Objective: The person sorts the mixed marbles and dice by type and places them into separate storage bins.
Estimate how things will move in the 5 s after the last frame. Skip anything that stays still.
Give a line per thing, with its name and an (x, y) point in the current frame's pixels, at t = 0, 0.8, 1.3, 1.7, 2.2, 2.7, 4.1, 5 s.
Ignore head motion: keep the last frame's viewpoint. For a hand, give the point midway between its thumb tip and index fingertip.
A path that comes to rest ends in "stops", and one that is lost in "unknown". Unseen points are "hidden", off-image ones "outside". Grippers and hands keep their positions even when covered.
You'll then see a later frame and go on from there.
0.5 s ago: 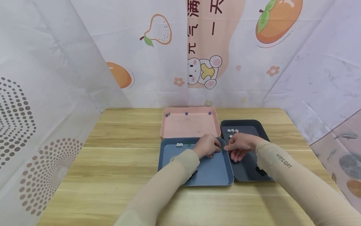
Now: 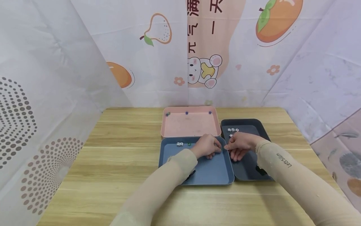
left hand: (221, 152) (220, 145) (214, 133) (209, 127) (199, 122) (186, 117) (181, 122) (181, 124)

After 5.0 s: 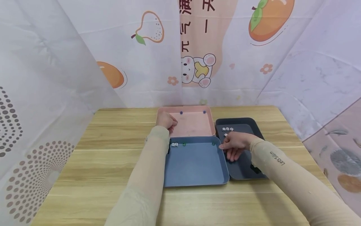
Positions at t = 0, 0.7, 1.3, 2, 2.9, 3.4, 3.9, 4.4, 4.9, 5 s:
left hand: (176, 124) (178, 120) (197, 119) (212, 138) (214, 146) (214, 147) (216, 148) (215, 147) (204, 131) (201, 127)

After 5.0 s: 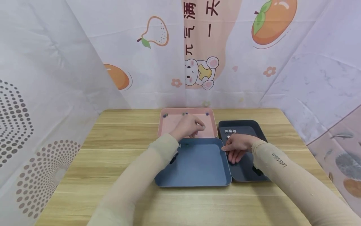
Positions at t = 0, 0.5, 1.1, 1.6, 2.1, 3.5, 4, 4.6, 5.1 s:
left hand: (203, 128) (186, 117) (178, 116) (173, 119) (175, 122) (176, 124) (176, 126) (176, 125) (176, 119)

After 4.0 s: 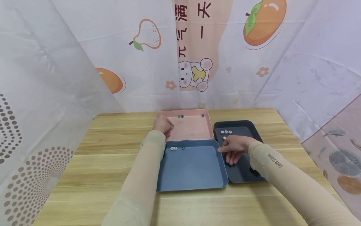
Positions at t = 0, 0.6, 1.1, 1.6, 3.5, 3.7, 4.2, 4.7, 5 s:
left hand: (171, 128) (171, 127) (171, 122) (163, 126) (171, 151) stops

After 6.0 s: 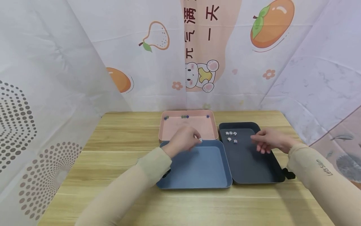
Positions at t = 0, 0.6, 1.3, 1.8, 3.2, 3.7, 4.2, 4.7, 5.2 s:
white die: (200, 139) (216, 138) (229, 138) (235, 140) hidden (231, 145) stops
left hand: (200, 143) (216, 140) (230, 141) (237, 142) (233, 145) (229, 143) (205, 145) (172, 147) (156, 157)
right hand: (253, 141) (266, 141) (266, 144) (266, 145) (266, 145) (266, 145) (266, 143) (240, 129) (203, 140)

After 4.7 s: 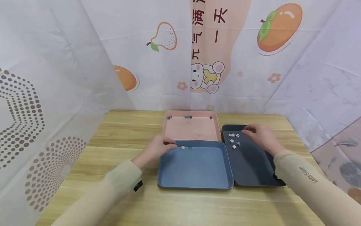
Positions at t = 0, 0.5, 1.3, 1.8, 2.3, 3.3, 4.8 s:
white die: (183, 148) (183, 148) (183, 148) (183, 148) (179, 152) (180, 153) (238, 136)
left hand: (175, 147) (160, 155) (161, 158) stops
right hand: (244, 131) (207, 141) (187, 150) (183, 152) (179, 154) (179, 155) (237, 138)

